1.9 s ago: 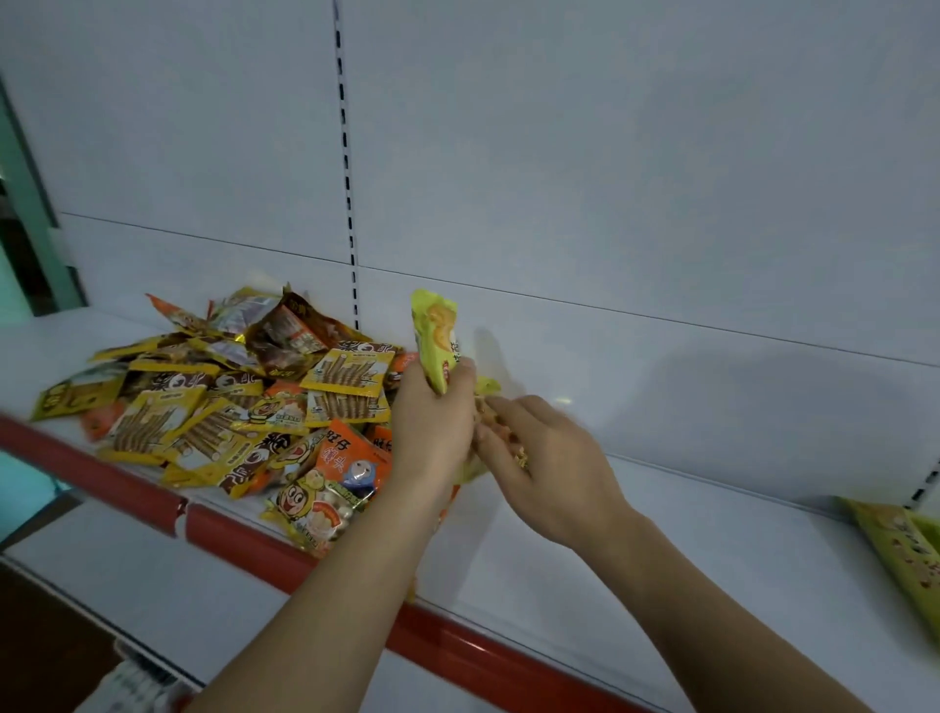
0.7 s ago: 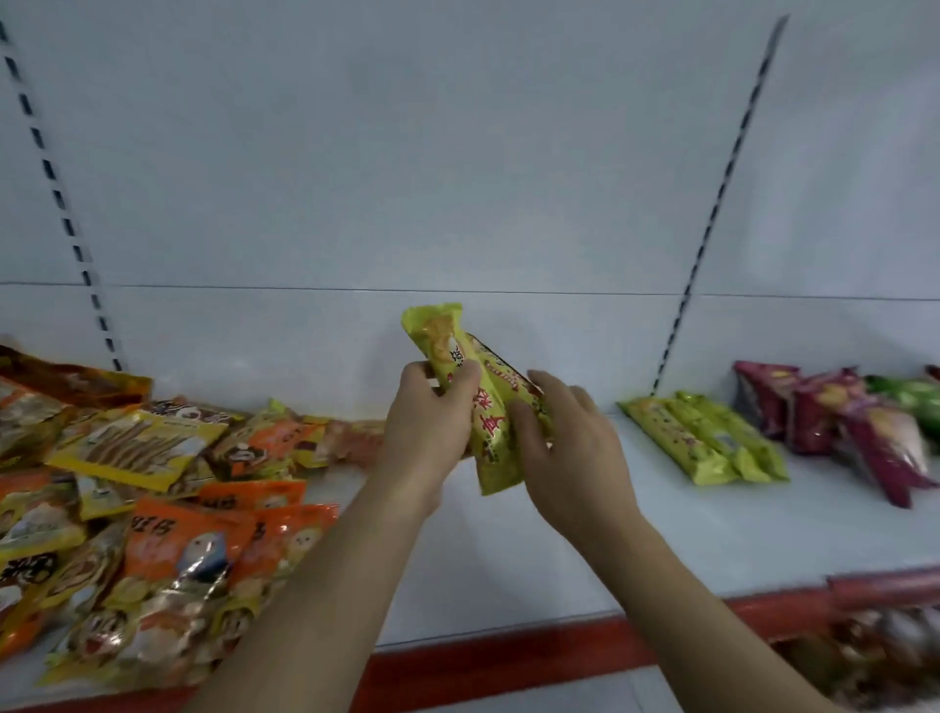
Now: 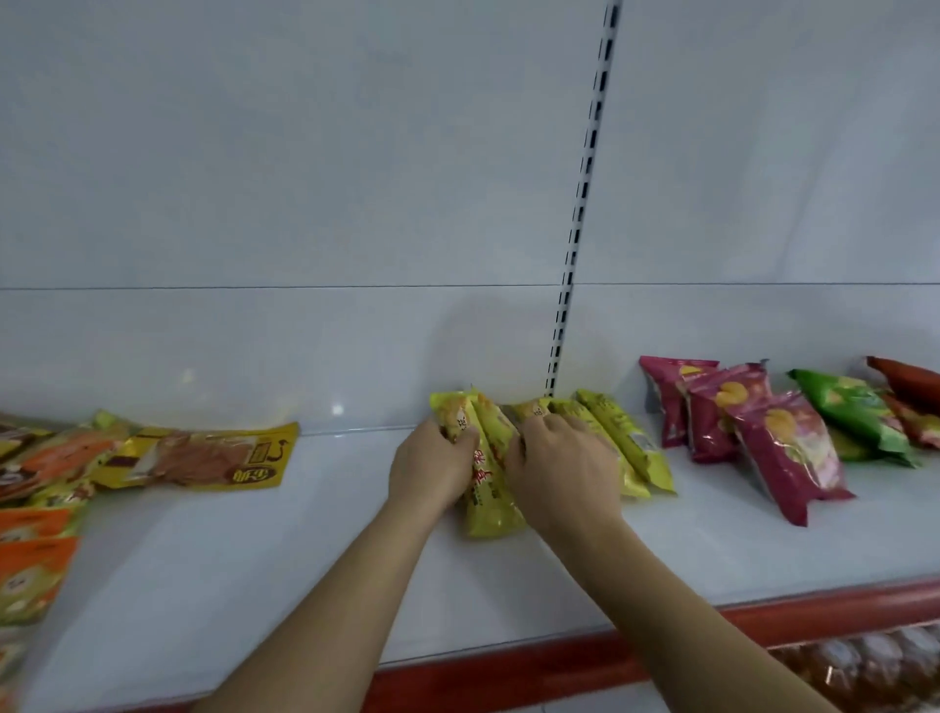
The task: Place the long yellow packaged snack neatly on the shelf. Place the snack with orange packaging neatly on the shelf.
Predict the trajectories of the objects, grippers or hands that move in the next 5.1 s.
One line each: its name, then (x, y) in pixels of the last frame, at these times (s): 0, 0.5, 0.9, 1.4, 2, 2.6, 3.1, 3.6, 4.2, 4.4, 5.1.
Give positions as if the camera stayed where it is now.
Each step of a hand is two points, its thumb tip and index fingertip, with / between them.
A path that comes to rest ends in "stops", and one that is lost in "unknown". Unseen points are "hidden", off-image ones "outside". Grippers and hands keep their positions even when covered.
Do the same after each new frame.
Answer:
long yellow snack pack: (479, 465) (485, 456) (480, 454) (469, 446) stops
long yellow snack pack: (499, 431) (509, 422) (499, 392) (495, 431) stops
orange snack packet: outside outside outside outside outside outside outside outside outside outside (167, 462)
orange snack packet: outside outside outside outside outside outside (73, 563) (40, 569) (121, 546) (68, 602) (234, 484)
orange snack packet: outside outside outside outside outside outside outside outside outside outside (148, 418)
left hand: (474, 421)/(465, 444) (485, 418)/(470, 434) (454, 416)/(438, 415) (135, 407)/(133, 388) outside outside outside outside outside outside (153, 390)/(159, 388)
right hand: (527, 462)/(535, 468) (515, 443)/(513, 430) (464, 422)/(478, 401) (175, 458)/(188, 416) (72, 457)/(88, 465) (31, 482)/(35, 500) (85, 507)/(95, 499) (15, 524)/(44, 523) (108, 504)/(111, 500) (41, 548)/(49, 545) (228, 438)/(234, 395)

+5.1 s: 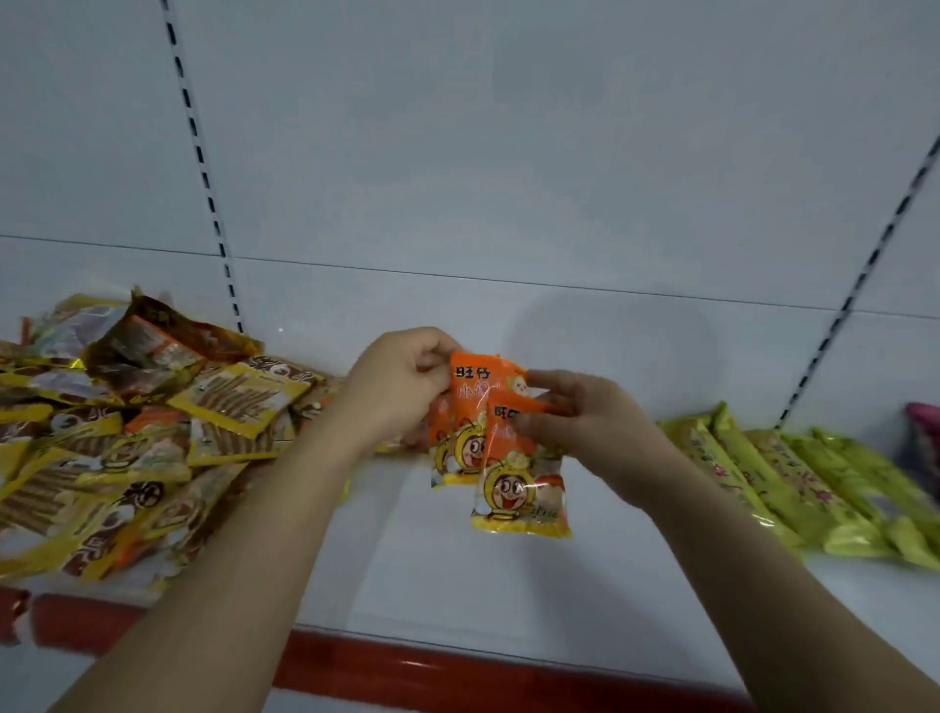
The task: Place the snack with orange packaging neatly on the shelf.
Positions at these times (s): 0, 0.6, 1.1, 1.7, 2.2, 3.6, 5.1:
orange snack packet: (452, 434) (563, 424) (558, 425) (545, 422) stops
orange snack packet: (523, 468) (585, 458) (595, 466) (600, 455) stops
orange snack packet: (485, 397) (586, 396) (575, 397) stops
long yellow snack pack: hidden (303, 470) (303, 470) (303, 470) (300, 475) (277, 381) (799, 450)
long yellow snack pack: hidden (348, 452) (348, 452) (336, 463) (370, 435) (343, 411) (896, 445)
left hand: (451, 368)/(467, 368) (584, 415)/(547, 387) (566, 425)/(548, 401) (301, 418)/(301, 411) (285, 418)/(289, 416) (289, 397)/(281, 386) (867, 435)/(807, 467)
right hand: (517, 423)/(515, 383) (599, 416)/(598, 428) (578, 392)/(582, 367) (343, 445)/(373, 432) (358, 419)/(376, 447) (352, 408)/(369, 419) (937, 466)/outside

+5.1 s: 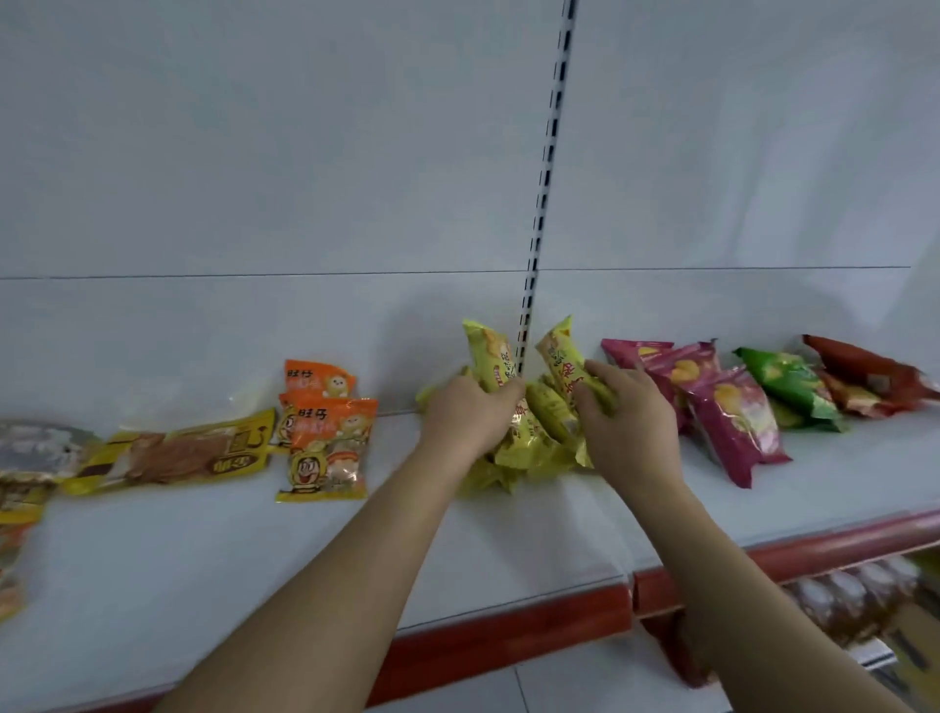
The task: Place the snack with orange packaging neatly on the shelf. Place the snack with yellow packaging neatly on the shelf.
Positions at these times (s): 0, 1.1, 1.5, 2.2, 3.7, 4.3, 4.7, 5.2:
long yellow snack pack: (504, 394) (554, 399) stops
orange snack packet: (37, 448) (37, 448) (14, 452) outside (251, 481) (57, 521) stops
orange snack packet: outside outside outside outside outside (95, 490) (267, 485) (267, 512)
left hand: (530, 371)/(508, 407) (405, 364)/(384, 345) (103, 428)/(82, 394) outside outside (124, 460)/(132, 412) (268, 482)/(278, 461) (68, 463)/(76, 454)
right hand: (581, 385)/(588, 362) (436, 384)/(445, 365) (185, 450)/(218, 415) outside/(15, 436) (298, 448)/(332, 438) (176, 498)/(182, 487) (321, 489)/(355, 470) (127, 463)/(147, 406)

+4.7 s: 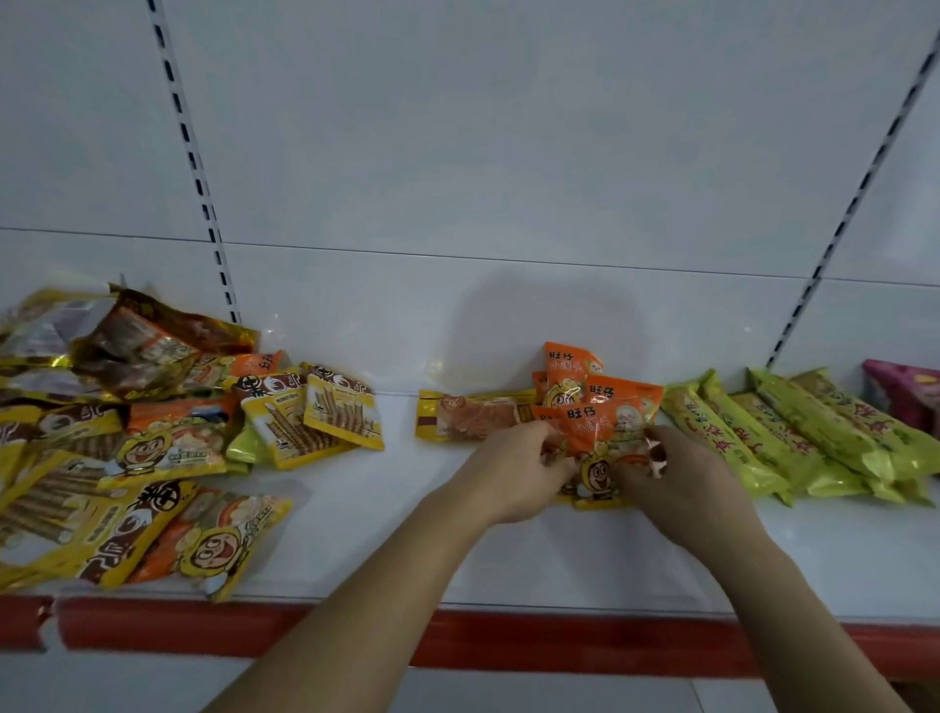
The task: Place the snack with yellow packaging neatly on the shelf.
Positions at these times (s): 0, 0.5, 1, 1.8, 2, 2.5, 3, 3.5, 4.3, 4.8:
orange snack packet: (602, 456) (622, 481) stops
yellow biscuit-stick packet: (342, 407) (342, 407) (333, 393) (360, 417) (359, 400) (308, 356) (466, 395) (444, 419) (452, 419) (452, 419)
yellow biscuit-stick packet: (289, 422) (289, 422) (300, 418) (368, 439) (367, 414) (314, 375) (468, 404) (440, 433) (471, 444) (471, 444)
gold snack packet: (474, 416) (474, 416) (474, 416) (474, 416) (462, 411) (362, 426) (340, 417) (363, 400) (345, 406) (345, 406)
orange snack packet: (213, 538) (213, 538) (213, 538) (213, 538) (213, 538) (213, 538) (213, 538) (213, 538) (213, 538) (239, 474)
left hand: (574, 452)/(564, 435) (426, 408)/(419, 401) (278, 415)/(245, 387) (368, 410)/(355, 435) (364, 401)/(359, 408) (303, 344)/(304, 351) (419, 399)/(411, 423) (378, 410)/(362, 410) (228, 417)/(221, 438) (190, 445)/(182, 486)
right hand: (614, 467)/(635, 455) (464, 415)/(474, 370) (359, 410)/(355, 411) (398, 464)/(368, 430) (444, 435)/(430, 406) (390, 442)/(342, 435) (473, 395)/(490, 383) (442, 418)/(456, 413) (222, 507)/(285, 487) (294, 451)/(309, 470)

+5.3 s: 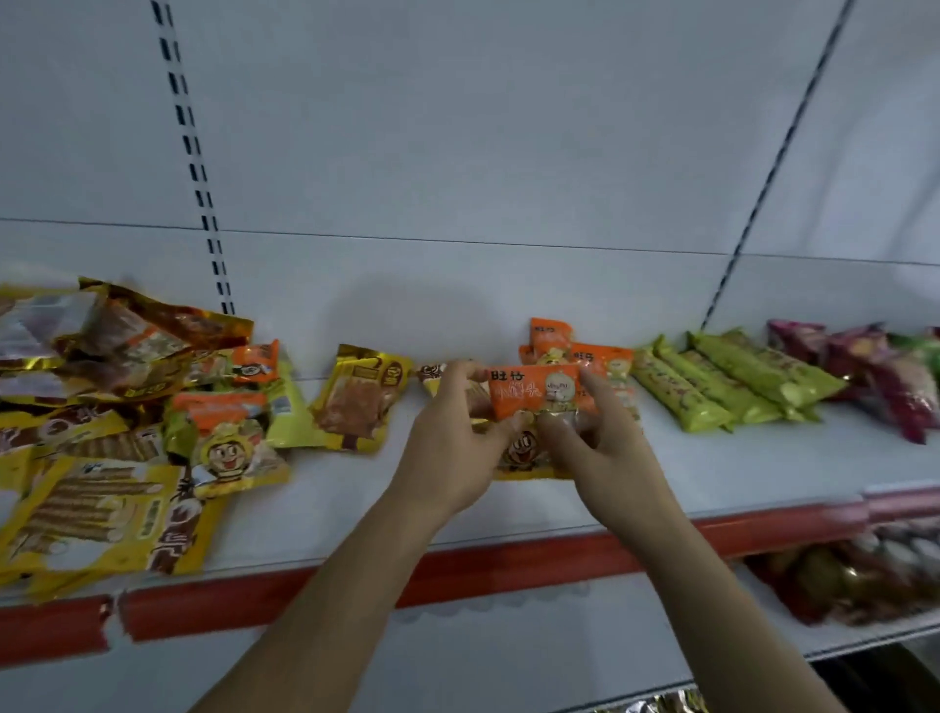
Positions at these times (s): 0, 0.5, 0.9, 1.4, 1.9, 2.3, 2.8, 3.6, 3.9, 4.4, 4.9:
orange snack packet: (535, 416) (592, 422) (586, 450) stops
orange snack packet: (225, 440) (225, 440) (236, 415) (209, 381) (74, 404) (87, 388) (335, 352) (585, 358) (569, 371) (576, 380) (576, 380)
orange snack packet: (232, 365) (232, 365) (232, 365) (236, 364) (239, 364) (279, 319) (412, 361) (600, 340) (580, 357) (580, 351) (599, 356)
left hand: (523, 413)/(491, 369) (448, 411)/(435, 374) (268, 439)/(241, 414) (180, 369)/(190, 387) (55, 373)/(59, 363) (47, 345)/(60, 356) (398, 321)/(374, 326) (584, 319)/(593, 333) (565, 343)/(545, 328) (541, 338)/(525, 324) (344, 356)/(326, 337)
right hand: (543, 415)/(572, 361) (596, 403)/(600, 364) (361, 435)/(357, 405) (274, 411)/(265, 384) (244, 382)/(242, 336) (283, 313)/(274, 312) (430, 355)/(414, 384) (605, 385)/(607, 349) (597, 391)/(590, 366) (598, 365)/(587, 342) (371, 391)/(369, 340)

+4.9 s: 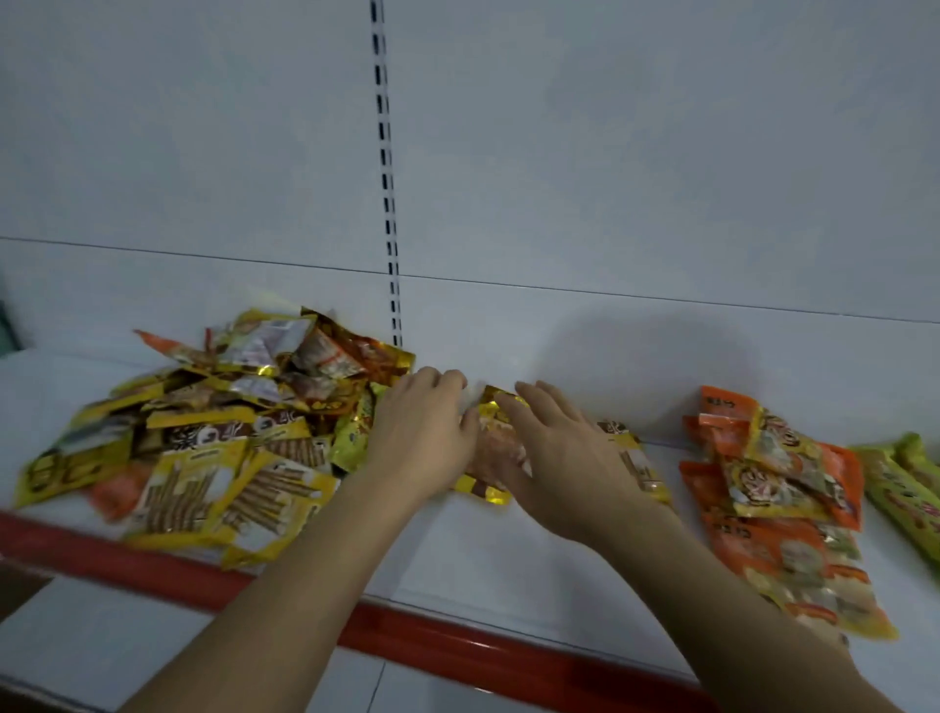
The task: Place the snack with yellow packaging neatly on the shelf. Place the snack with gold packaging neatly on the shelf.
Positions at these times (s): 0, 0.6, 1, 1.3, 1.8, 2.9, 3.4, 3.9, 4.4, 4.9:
long yellow snack pack: (352, 434) (349, 438) (371, 406) (379, 388) (394, 350) outside outside outside outside outside
long yellow snack pack: (379, 434) (379, 434) (396, 438) (389, 428) (417, 340) outside outside outside outside outside
long yellow snack pack: (417, 429) (414, 419) (433, 374) (440, 393) (484, 343) outside outside outside outside outside
left hand: (474, 403)/(461, 381) (345, 425)/(339, 430) (370, 438)/(364, 394) (366, 416)/(355, 394) (410, 376)/(414, 348) outside outside/(921, 450) outside outside/(926, 427) (604, 524)/(539, 461)
right hand: (493, 444)/(500, 390) (395, 434)/(424, 426) (415, 403)/(412, 403) (383, 421)/(434, 438) (433, 351)/(432, 385) outside outside outside outside (677, 566)/(658, 463)

